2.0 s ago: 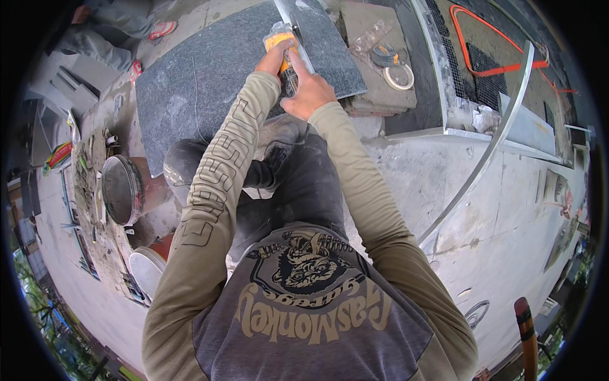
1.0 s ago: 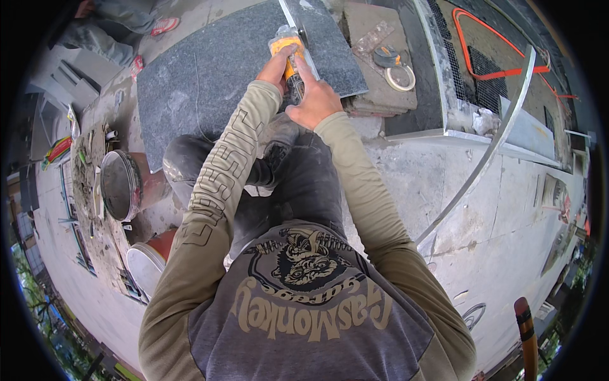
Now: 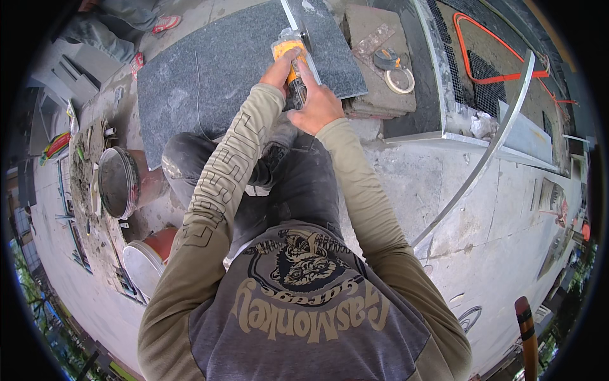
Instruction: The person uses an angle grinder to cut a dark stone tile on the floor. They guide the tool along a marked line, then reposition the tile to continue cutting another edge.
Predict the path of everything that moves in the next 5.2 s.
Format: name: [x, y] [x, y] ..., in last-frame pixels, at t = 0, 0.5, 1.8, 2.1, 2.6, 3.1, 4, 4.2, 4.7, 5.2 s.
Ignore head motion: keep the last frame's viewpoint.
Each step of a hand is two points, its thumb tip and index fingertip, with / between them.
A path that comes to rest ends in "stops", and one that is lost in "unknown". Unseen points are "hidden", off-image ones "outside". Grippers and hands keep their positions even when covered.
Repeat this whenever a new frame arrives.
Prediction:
orange angle grinder: [292, 63] [287, 49] [291, 68] [288, 56] [294, 66] [292, 65] [295, 75] [296, 76] [295, 75] [289, 57]
left hand: [297, 49]/[302, 54] [292, 36]/[296, 42] [295, 55]/[300, 61] [292, 41]/[298, 49] [299, 52]/[303, 58] [298, 51]/[303, 57] [299, 60]/[302, 65] [299, 61]/[304, 66] [300, 60]/[304, 66] [294, 45]/[297, 49]
right hand: [295, 114]/[305, 64] [289, 94]/[300, 47] [294, 119]/[303, 69] [291, 103]/[301, 55] [297, 116]/[307, 66] [295, 117]/[305, 67] [297, 129]/[307, 77] [300, 130]/[310, 79] [298, 129]/[309, 78] [291, 105]/[301, 56]

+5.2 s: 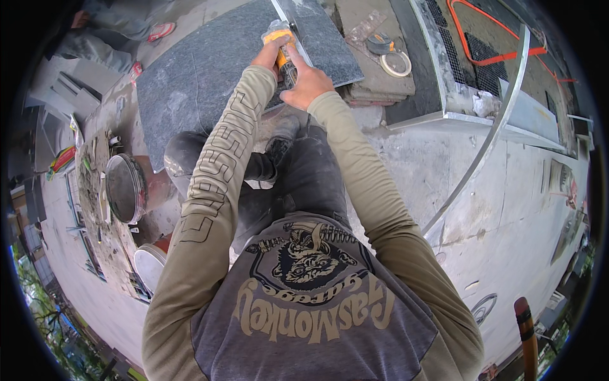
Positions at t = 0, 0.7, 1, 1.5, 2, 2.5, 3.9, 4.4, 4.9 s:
orange angle grinder: [282, 50] [294, 73] [295, 76] [287, 62] [282, 52] [294, 77] [296, 80] [290, 66] [296, 80]
left hand: [286, 38]/[290, 42] [297, 59]/[301, 61] [297, 61]/[302, 65] [293, 49]/[297, 54] [289, 41]/[294, 46] [294, 61]/[301, 66] [297, 64]/[302, 70] [292, 52]/[296, 57] [299, 65]/[303, 70]
right hand: [287, 96]/[294, 48] [299, 126]/[306, 74] [299, 130]/[305, 78] [293, 114]/[299, 64] [289, 101]/[296, 52] [299, 129]/[306, 78] [301, 135]/[308, 80] [296, 116]/[303, 65] [302, 135]/[310, 80]

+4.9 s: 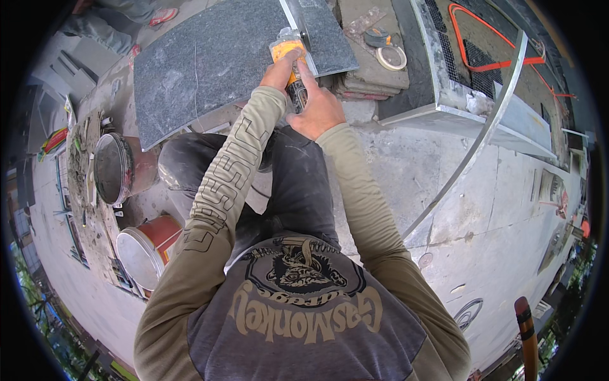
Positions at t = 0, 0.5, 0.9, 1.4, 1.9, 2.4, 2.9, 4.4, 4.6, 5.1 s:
orange angle grinder: [292, 64] [289, 55] [286, 48] [293, 67] [292, 62] [289, 53] [294, 67] [290, 60] [290, 57] [297, 75]
left hand: [296, 50]/[299, 56] [293, 41]/[297, 48] [289, 33]/[293, 41] [299, 52]/[302, 57] [298, 48]/[301, 56] [294, 39]/[299, 46] [301, 52]/[304, 60] [293, 45]/[300, 50] [293, 42]/[299, 48] [300, 60]/[307, 65]
right hand: [293, 116]/[305, 64] [291, 103]/[302, 53] [287, 95]/[299, 48] [295, 119]/[306, 67] [292, 115]/[304, 65] [289, 100]/[301, 53] [295, 122]/[304, 70] [293, 112]/[299, 63] [295, 105]/[302, 57] [300, 131]/[308, 77]

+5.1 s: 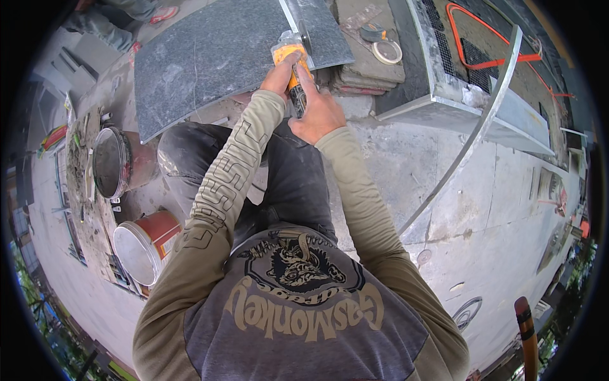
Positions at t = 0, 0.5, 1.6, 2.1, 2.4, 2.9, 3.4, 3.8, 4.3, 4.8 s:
orange angle grinder: [293, 68] [290, 56] [288, 56] [296, 76] [293, 66] [292, 66] [299, 82] [302, 88] [299, 81] [290, 61]
left hand: [296, 53]/[303, 59] [292, 41]/[298, 49] [293, 41]/[297, 49] [302, 61]/[306, 66] [299, 51]/[304, 57] [298, 51]/[301, 57] [302, 67]/[307, 73] [307, 73]/[310, 79] [302, 66]/[307, 72] [295, 47]/[299, 55]
right hand: [296, 121]/[305, 69] [290, 105]/[298, 56] [291, 105]/[298, 57] [299, 132]/[308, 79] [299, 118]/[305, 67] [295, 118]/[302, 67] [304, 140]/[311, 86] [308, 146]/[314, 92] [304, 137]/[311, 83] [295, 111]/[302, 61]

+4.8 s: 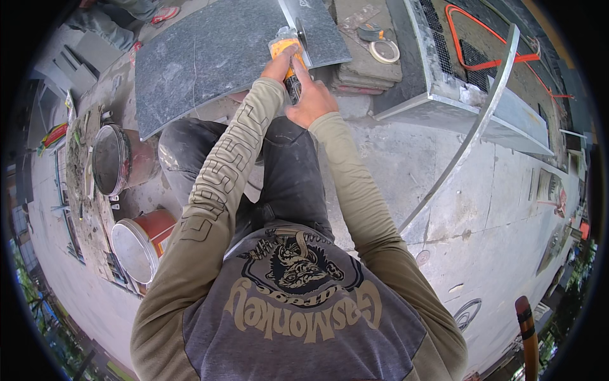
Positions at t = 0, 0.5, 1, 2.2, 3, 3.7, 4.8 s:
orange angle grinder: [288, 60] [296, 80] [290, 61] [294, 70] [291, 64] [295, 74] [298, 85]
left hand: [294, 46]/[298, 54] [301, 66]/[304, 72] [297, 45]/[299, 51] [301, 55]/[303, 62] [296, 49]/[299, 55] [301, 60]/[304, 65] [304, 71]/[308, 75]
right hand: [292, 108]/[300, 60] [301, 135]/[308, 81] [292, 108]/[299, 61] [295, 118]/[303, 69] [294, 112]/[302, 64] [297, 126]/[304, 76] [302, 139]/[310, 89]

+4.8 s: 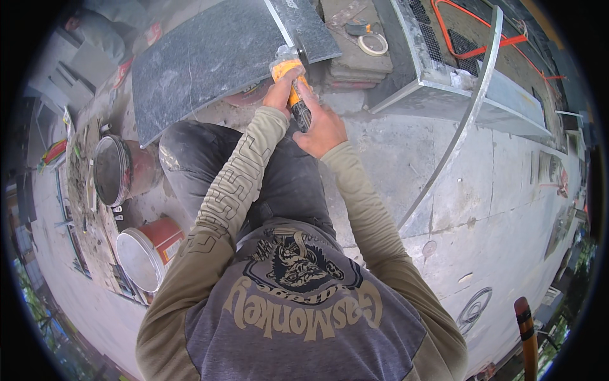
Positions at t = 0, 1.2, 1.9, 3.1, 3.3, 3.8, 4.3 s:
orange angle grinder: [291, 82] [289, 78] [285, 71] [292, 86] [305, 89] [306, 52] [305, 34]
left hand: [297, 69]/[301, 73] [295, 65]/[298, 70] [293, 58]/[296, 64] [300, 73]/[301, 79] [315, 80]/[314, 84] [298, 116]/[286, 89] [294, 94]/[282, 70]
right hand: [299, 134]/[303, 84] [297, 129]/[302, 81] [292, 121]/[298, 74] [298, 135]/[309, 88] [300, 142]/[311, 113] [289, 88]/[300, 75] [285, 72]/[301, 53]

